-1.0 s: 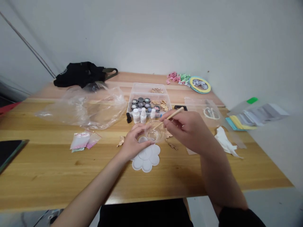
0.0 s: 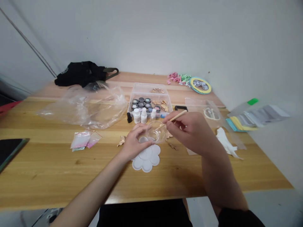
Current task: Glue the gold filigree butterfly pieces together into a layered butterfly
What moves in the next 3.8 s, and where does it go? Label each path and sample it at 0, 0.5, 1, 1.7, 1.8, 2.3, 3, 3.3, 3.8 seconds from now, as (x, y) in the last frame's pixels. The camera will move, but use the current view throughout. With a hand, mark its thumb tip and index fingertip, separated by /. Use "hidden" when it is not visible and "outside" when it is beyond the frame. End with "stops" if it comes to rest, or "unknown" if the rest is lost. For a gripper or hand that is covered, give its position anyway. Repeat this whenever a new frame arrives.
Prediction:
wooden stirring stick: (171, 120) (172, 125) (170, 125) (175, 124) (173, 125) (175, 124) (173, 125) (170, 127) (166, 118)
right hand: (168, 123)/(167, 131) (168, 127)/(170, 137) (167, 127)/(171, 140) (172, 126)/(169, 134) (170, 127)/(165, 133) (171, 128)/(167, 135) (171, 127)/(167, 134) (166, 127)/(164, 137) (162, 117)/(161, 124)

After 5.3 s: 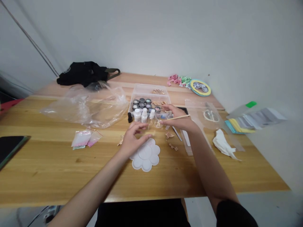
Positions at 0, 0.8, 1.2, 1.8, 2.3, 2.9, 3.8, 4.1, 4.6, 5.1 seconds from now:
left hand: (151, 134)/(149, 126) (151, 136)/(150, 120) (152, 136)/(151, 120) (152, 136)/(152, 123) (153, 138)/(154, 125) (154, 139)/(155, 126) (153, 140)/(158, 135) stops
right hand: (160, 122)/(160, 106) (160, 122)/(158, 108) (163, 125)/(160, 107) (171, 116)/(168, 115) (171, 117)/(170, 118) (172, 117)/(169, 117) (173, 121)/(174, 122) (174, 119)/(174, 113) (171, 117)/(169, 114) (172, 119)/(171, 113)

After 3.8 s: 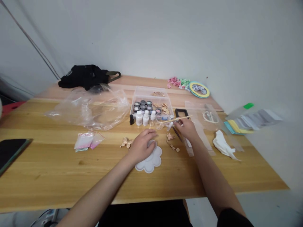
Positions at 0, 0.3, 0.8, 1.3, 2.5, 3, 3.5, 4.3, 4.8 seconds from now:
small translucent glue bottle: (170, 125) (170, 125) (170, 125) (170, 125) (170, 125) (170, 125) (170, 126) (150, 144) (148, 141)
left hand: (155, 141)/(160, 137) (154, 142)/(160, 136) (155, 142)/(160, 136) (155, 142)/(160, 136) (154, 141)/(159, 136) (154, 141)/(159, 137) (154, 141)/(159, 137) (151, 131)/(154, 135) (151, 132)/(150, 134)
right hand: (174, 122)/(175, 124) (175, 120)/(175, 114) (172, 118)/(170, 116) (174, 120)/(172, 115) (176, 130)/(176, 131) (177, 132)/(176, 133) (169, 129)/(170, 130) (149, 144)/(147, 148) (146, 143)/(145, 145)

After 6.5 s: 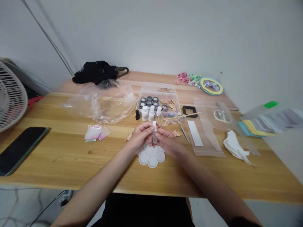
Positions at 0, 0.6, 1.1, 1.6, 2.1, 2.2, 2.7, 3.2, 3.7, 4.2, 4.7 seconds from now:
small translucent glue bottle: (155, 136) (157, 132) (159, 131) (162, 129) (163, 128) (162, 128) (162, 128) (165, 126) (163, 125) (158, 117) (160, 124)
small white glue cap: (154, 125) (137, 113) (127, 123) stops
gold filigree butterfly: (129, 136) (129, 136) (129, 136) (129, 136) (134, 141) (134, 141) (146, 138) (154, 133) (146, 132) (142, 131) (146, 131)
left hand: (157, 127)/(159, 127) (138, 114)/(136, 112) (128, 124)/(127, 124) (129, 125)/(131, 126) (130, 141)/(133, 135) (130, 140)/(132, 136) (144, 137)/(141, 130) (154, 136)/(155, 122) (153, 131)/(151, 134) (150, 130)/(152, 129) (156, 135)/(155, 136)
right hand: (156, 134)/(152, 138) (155, 134)/(154, 132) (157, 133)/(156, 130) (160, 130)/(158, 129) (161, 130)/(159, 128) (161, 129)/(159, 128) (162, 130)/(157, 129) (165, 128)/(161, 126) (162, 127)/(158, 125) (160, 120)/(160, 118) (162, 121)/(160, 122)

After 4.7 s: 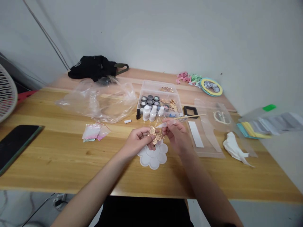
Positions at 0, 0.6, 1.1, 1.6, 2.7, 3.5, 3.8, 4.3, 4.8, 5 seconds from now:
right hand: (167, 122)/(164, 123) (168, 121)/(164, 124) (167, 123)/(165, 128) (166, 123)/(164, 127) (165, 127)/(163, 130) (164, 127)/(162, 131) (165, 127)/(163, 131) (165, 125)/(164, 131) stops

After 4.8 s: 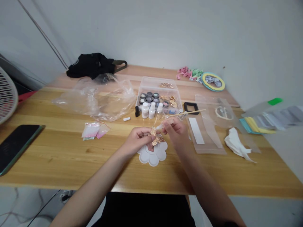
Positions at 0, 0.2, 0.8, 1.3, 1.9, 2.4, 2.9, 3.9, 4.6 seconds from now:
right hand: (163, 120)/(165, 128) (163, 119)/(165, 128) (163, 117)/(167, 130) (166, 118)/(166, 127) (162, 124)/(162, 127) (161, 126)/(160, 129) stops

